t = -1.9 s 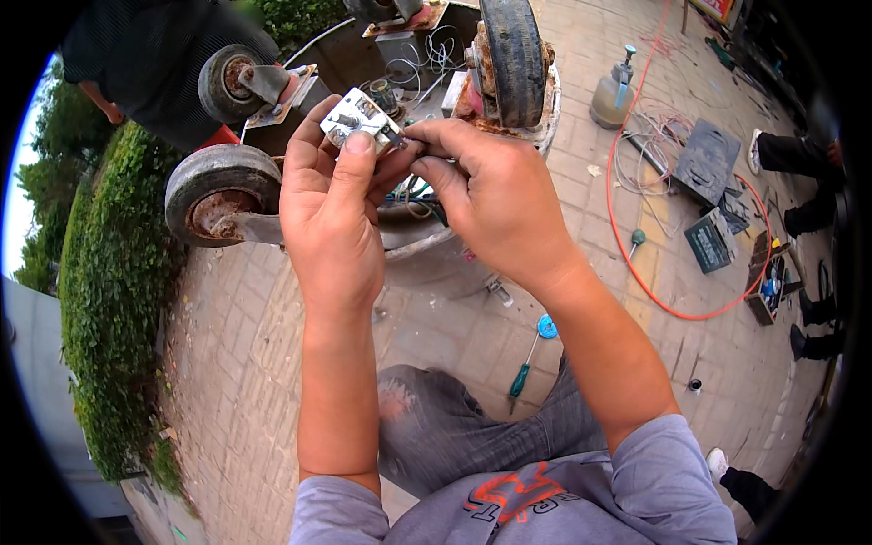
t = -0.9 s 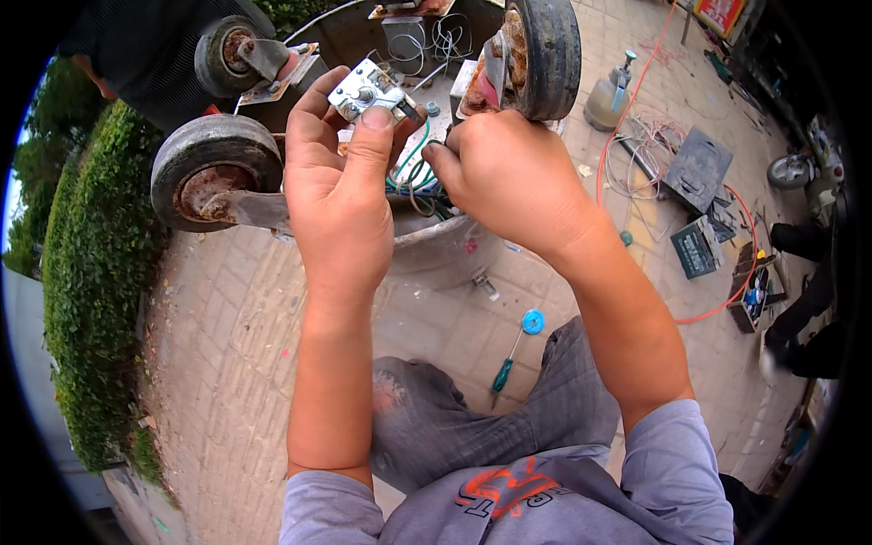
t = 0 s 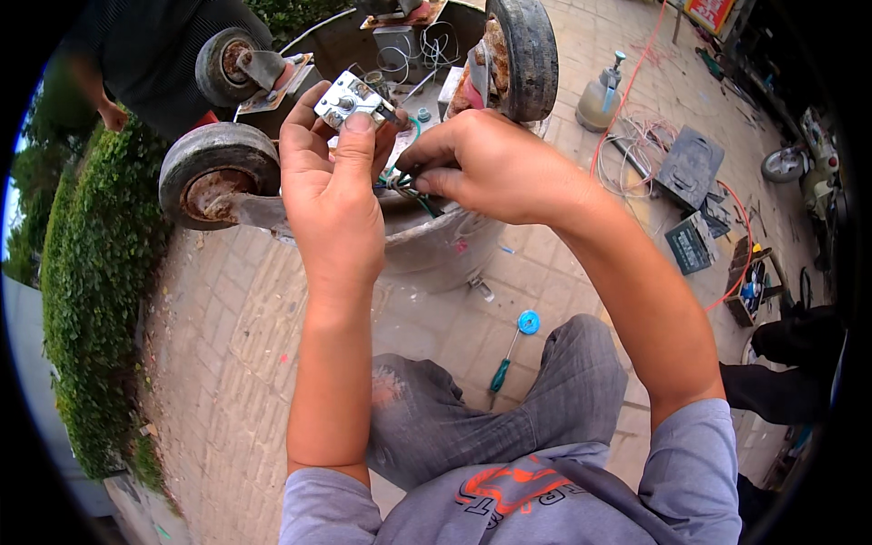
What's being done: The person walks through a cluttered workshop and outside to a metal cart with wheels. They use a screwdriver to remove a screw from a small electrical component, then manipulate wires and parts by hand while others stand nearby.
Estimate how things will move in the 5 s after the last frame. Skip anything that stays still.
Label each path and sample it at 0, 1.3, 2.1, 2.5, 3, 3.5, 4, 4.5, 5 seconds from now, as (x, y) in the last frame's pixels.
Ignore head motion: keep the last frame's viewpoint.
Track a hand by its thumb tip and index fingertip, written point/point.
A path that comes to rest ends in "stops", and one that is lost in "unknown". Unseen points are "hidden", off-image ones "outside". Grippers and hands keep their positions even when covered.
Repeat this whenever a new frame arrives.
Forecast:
small white and metal thermostat switch: (354, 105) (370, 100) (369, 104) (362, 110) (364, 111) (373, 107) (392, 105) (377, 109) (371, 113)
bundle of green and blue wires: (405, 180) (418, 181) (417, 183) (415, 177) (415, 179) (424, 178) (441, 174) stops
left hand: (360, 110)/(337, 85) (378, 108)/(352, 91) (376, 110)/(345, 90) (368, 115)/(343, 97) (370, 116)/(342, 98) (381, 113)/(354, 95) (397, 121)/(364, 88) (388, 116)/(352, 94) (378, 116)/(350, 89)
right hand: (420, 183)/(407, 168) (424, 164)/(418, 152) (421, 166)/(419, 152) (423, 180)/(417, 168) (425, 173)/(417, 165) (441, 170)/(433, 149) (534, 204)/(531, 182) (508, 175)/(506, 151) (455, 158)/(453, 139)

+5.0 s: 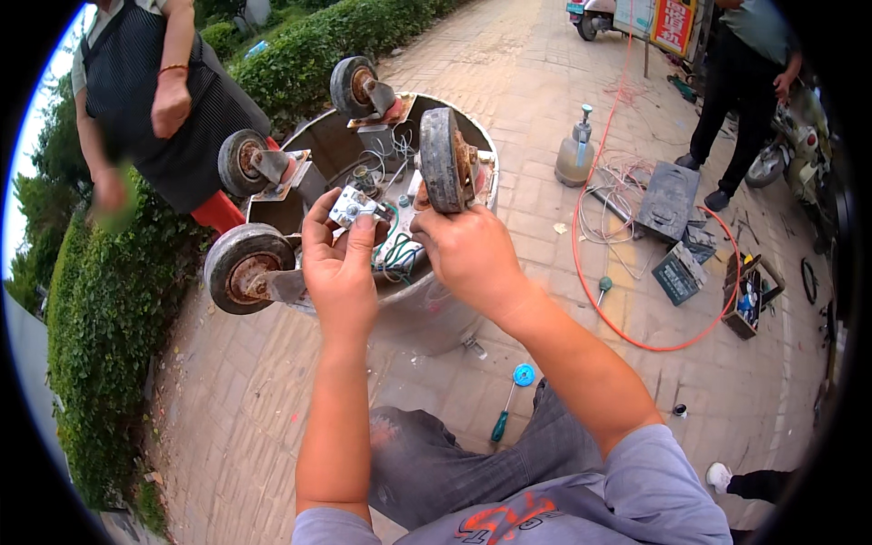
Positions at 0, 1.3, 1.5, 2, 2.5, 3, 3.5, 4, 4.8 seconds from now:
left hand: (361, 213)/(341, 190) (354, 222)/(334, 201) (360, 222)/(339, 201) (368, 220)/(346, 199) (357, 213)/(340, 195) (363, 215)/(344, 193) (375, 218)/(354, 188) (371, 218)/(356, 185) (358, 233)/(342, 201)
right hand: (426, 238)/(423, 224) (408, 248)/(412, 240) (401, 245)/(407, 241) (403, 254)/(403, 248) (399, 245)/(401, 237) (398, 237)/(399, 232) (397, 239)/(403, 229) (397, 239)/(397, 229) (386, 246)/(391, 240)

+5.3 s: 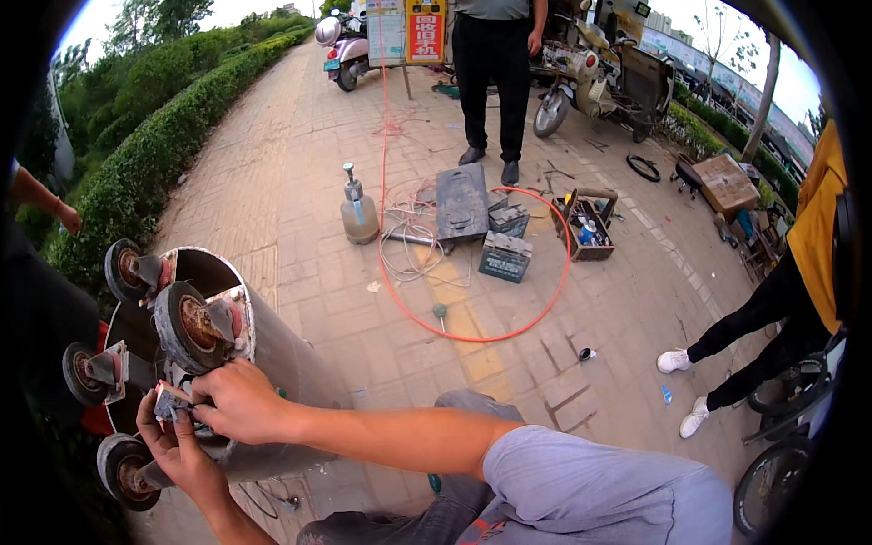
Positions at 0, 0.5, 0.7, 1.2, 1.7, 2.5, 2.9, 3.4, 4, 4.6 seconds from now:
small white and metal thermostat switch: (172, 402) (160, 401) (161, 397) (151, 397) (142, 391) (134, 390) (167, 397) (166, 395) stops
left hand: (173, 412)/(152, 391) (154, 408)/(139, 383) (153, 405)/(140, 380) (159, 409)/(132, 395) (162, 397)/(125, 383) (139, 406)/(130, 388) (167, 401)/(146, 384) (166, 397)/(141, 376) (168, 413)/(145, 372) (167, 409)/(143, 374)
right hand: (200, 410)/(207, 408) (191, 415)/(196, 409) (190, 411)/(196, 407) (184, 413)/(188, 410) (190, 414)/(193, 404) (380, 367)/(383, 360) (426, 387)/(431, 388) (267, 426)/(269, 411) (239, 428)/(230, 427) (227, 396)/(222, 396)

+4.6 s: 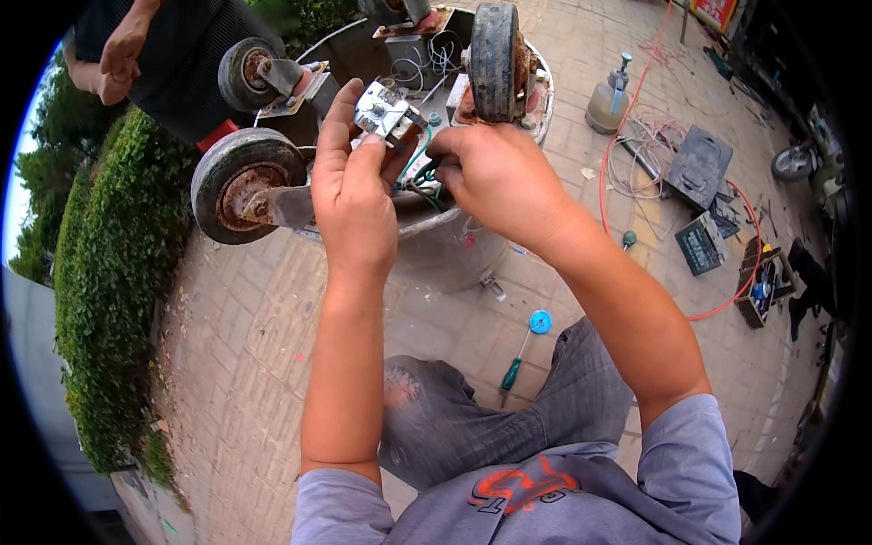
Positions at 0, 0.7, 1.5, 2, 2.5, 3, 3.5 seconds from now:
bundle of green and blue wires: (424, 176) (424, 183) (445, 177) (445, 177) (445, 177) (433, 177) (437, 178)
left hand: (374, 135)/(362, 84) (375, 126)/(370, 89) (378, 131)/(373, 88) (380, 135)/(379, 88) (378, 135)/(374, 87) (386, 133)/(380, 85) (387, 135)/(384, 87)
right hand: (454, 166)/(445, 162) (436, 182)/(445, 170) (529, 185)/(533, 164) (480, 154)/(479, 137) (451, 161)/(461, 157) (469, 160)/(470, 155) (496, 159)/(499, 148)

